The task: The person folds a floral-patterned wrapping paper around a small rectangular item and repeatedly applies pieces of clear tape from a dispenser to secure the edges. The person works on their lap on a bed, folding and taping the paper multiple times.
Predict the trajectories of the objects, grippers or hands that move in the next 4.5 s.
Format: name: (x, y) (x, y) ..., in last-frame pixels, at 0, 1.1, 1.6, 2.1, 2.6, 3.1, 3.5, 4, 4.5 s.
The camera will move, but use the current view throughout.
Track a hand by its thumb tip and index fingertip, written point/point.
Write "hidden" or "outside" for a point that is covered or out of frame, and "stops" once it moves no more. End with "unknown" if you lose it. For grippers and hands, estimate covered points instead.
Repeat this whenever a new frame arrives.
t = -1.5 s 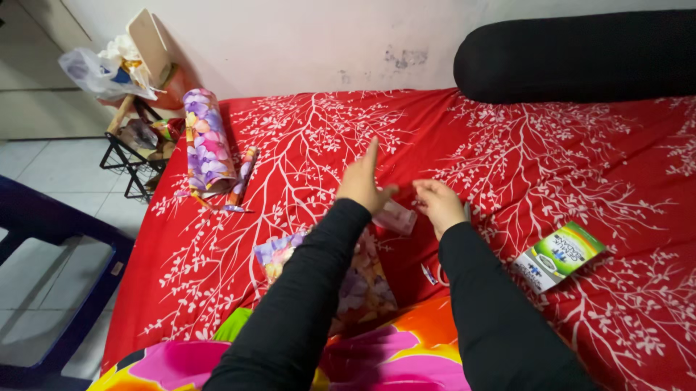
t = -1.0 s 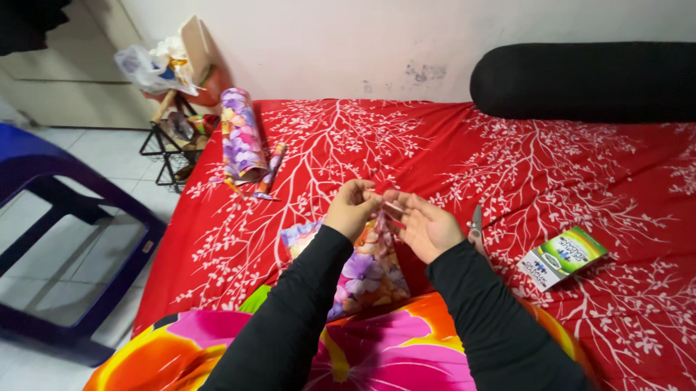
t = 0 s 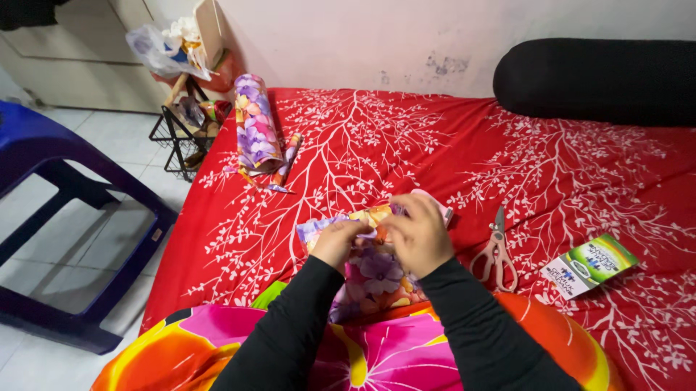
floral paper-wrapped package: (368, 265) (399, 284) (403, 283) (403, 283) (403, 282) (400, 281) (400, 280) (397, 281) (379, 264)
piece of clear tape: hidden (433, 232) (422, 250) (419, 254) (420, 254) (418, 251) (418, 247) (415, 245) hidden
left hand: (363, 221)/(369, 231) (410, 268)/(404, 259) (416, 267)/(408, 260) (415, 265)/(409, 257) (413, 263)/(414, 250) (409, 256)/(411, 248) (406, 255)/(407, 249) (405, 250)/(406, 245) (388, 220)/(385, 215)
right hand: (393, 225)/(389, 220) (446, 232)/(443, 228) (433, 249)/(431, 246) (429, 251)/(429, 249) (430, 256)/(429, 253) (434, 259)/(424, 249) (422, 251)/(422, 243) (421, 248)/(420, 245) (458, 208)/(454, 202)

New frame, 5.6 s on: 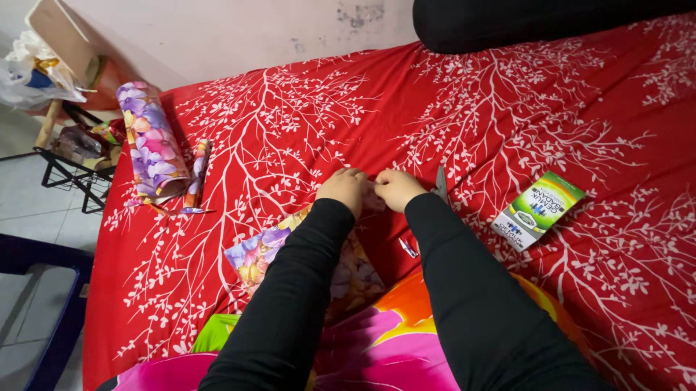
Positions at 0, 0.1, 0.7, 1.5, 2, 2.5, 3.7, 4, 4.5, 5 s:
floral paper-wrapped package: (337, 269) (337, 269) (337, 269) (337, 269) (337, 269) (337, 269) (318, 276) (330, 286) (342, 293) (345, 284)
pink tape dispenser: (372, 195) (373, 197) (370, 197) (369, 199) (362, 193) (348, 194) stops
piece of clear tape: hidden hidden hidden hidden (374, 180) (334, 204) (343, 194) (342, 207) (345, 249) (339, 249)
left hand: (361, 192)/(363, 182) (361, 192)/(363, 180) (363, 199)/(363, 179) (358, 197)/(360, 184) (358, 193)/(353, 174) (330, 208)/(332, 213) (318, 227)/(313, 225) (320, 268)/(324, 267) (337, 281)/(330, 273) (337, 276)/(315, 276)
right hand: (377, 188)/(378, 191) (376, 188)/(379, 193) (384, 193)/(387, 199) (384, 201)/(393, 207) (388, 171)/(379, 174) (349, 192)/(336, 195) (348, 191)/(348, 186) (354, 206)/(350, 206) (353, 244)/(349, 244) (350, 244)/(345, 243)

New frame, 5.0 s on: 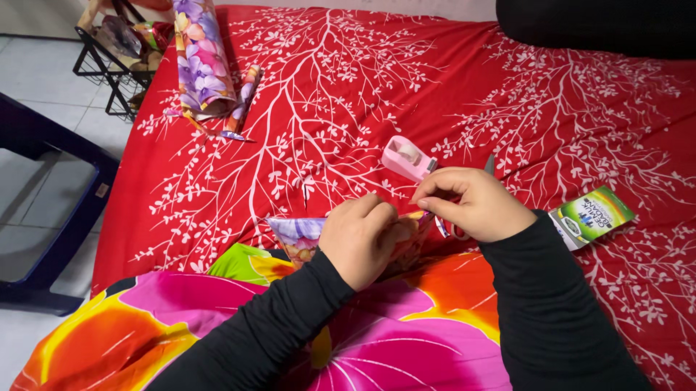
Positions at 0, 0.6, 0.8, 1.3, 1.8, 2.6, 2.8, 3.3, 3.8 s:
left hand: (409, 231)/(388, 225) (410, 232)/(382, 225) (409, 233)/(383, 224) (407, 233)/(383, 224) (407, 232)/(383, 225) (407, 231)/(383, 224) (405, 230)/(384, 223) (404, 230)/(383, 223) (404, 232)/(398, 212)
right hand: (423, 204)/(417, 202) (424, 205)/(416, 204) (427, 204)/(417, 204) (424, 207)/(415, 208) (426, 201)/(418, 201) (421, 218)/(413, 211) (427, 228)/(413, 216) (416, 221)/(414, 217) (418, 226)/(413, 208)

